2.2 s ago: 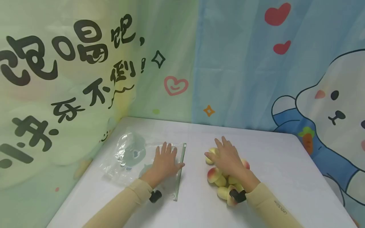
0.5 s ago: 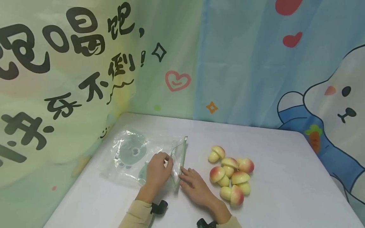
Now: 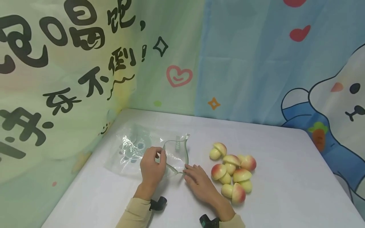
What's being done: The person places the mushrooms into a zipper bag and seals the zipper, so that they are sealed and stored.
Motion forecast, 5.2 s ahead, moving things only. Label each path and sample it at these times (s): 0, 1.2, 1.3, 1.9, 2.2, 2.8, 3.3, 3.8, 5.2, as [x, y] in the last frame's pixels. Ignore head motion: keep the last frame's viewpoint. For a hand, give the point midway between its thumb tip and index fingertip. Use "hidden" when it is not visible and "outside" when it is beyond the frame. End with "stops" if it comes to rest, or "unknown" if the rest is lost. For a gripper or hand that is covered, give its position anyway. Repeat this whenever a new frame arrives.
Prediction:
yellow mushroom with red-tipped cap: [234, 193] [234, 192] [234, 192] [235, 197] [225, 189] [189, 164] [181, 160] [178, 162] [176, 161]
left hand: [168, 150] [176, 154] [176, 154] [175, 154] [176, 154] [176, 155] [175, 154] [177, 154] [174, 152]
right hand: [188, 172] [240, 185] [239, 187] [237, 193] [228, 186] [193, 162] [185, 158] [183, 160] [227, 160]

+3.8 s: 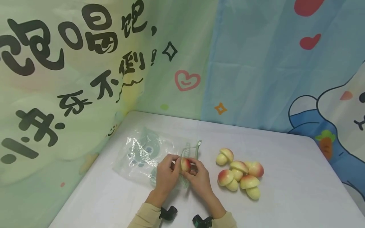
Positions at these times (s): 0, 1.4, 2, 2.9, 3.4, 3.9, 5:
yellow mushroom with red-tipped cap: [185, 165] [163, 152] stops
yellow mushroom with red-tipped cap: [228, 180] [228, 180] [221, 179] [217, 175] [202, 165] [191, 164] [182, 165]
right hand: [190, 164] [235, 166] [223, 172] [220, 171] [207, 163] [195, 161] [189, 161]

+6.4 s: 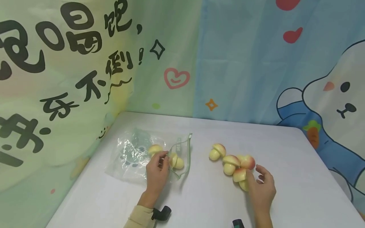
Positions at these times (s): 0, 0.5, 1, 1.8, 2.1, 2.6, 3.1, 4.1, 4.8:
yellow mushroom with red-tipped cap: [242, 179] [242, 177] [247, 176] [204, 164] [192, 162] [185, 161] [180, 162] [177, 163] [177, 163]
right hand: [255, 166] [244, 172] [250, 171] [206, 161] [195, 158] [188, 158] [181, 159] [196, 157] [241, 159]

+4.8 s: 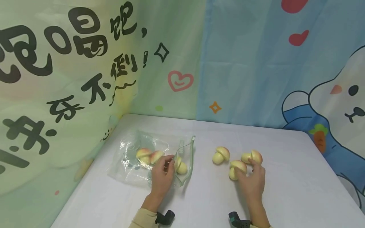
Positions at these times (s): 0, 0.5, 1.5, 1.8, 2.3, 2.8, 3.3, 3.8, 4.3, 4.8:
yellow mushroom with red-tipped cap: [237, 170] [237, 168] [241, 170] [243, 168] [236, 164] [209, 165] [193, 164] [189, 165] [183, 167] [179, 167]
right hand: [245, 163] [240, 165] [244, 168] [246, 166] [240, 162] [214, 163] [199, 161] [195, 162] [188, 164] [185, 164]

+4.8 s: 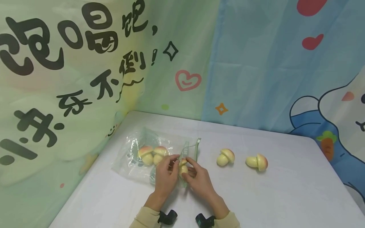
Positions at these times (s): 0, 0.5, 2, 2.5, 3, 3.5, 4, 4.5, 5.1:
yellow mushroom with red-tipped cap: [225, 157] [225, 157] [225, 158] [223, 157] [202, 161] [192, 166] [188, 168] [185, 170] [183, 170]
right hand: [189, 164] [193, 162] [228, 155] [224, 154] [204, 159] [195, 164] [192, 166] [190, 168] [200, 163]

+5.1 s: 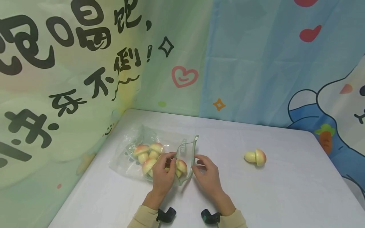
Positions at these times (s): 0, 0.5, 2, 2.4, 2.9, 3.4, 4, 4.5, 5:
yellow mushroom with red-tipped cap: [255, 158] [255, 158] [250, 156] [241, 153] [216, 156] [197, 160] [189, 163] [184, 163] [181, 164]
right hand: [198, 160] [231, 149] [255, 152] [244, 150] [220, 153] [202, 158] [193, 161] [187, 163] [184, 163]

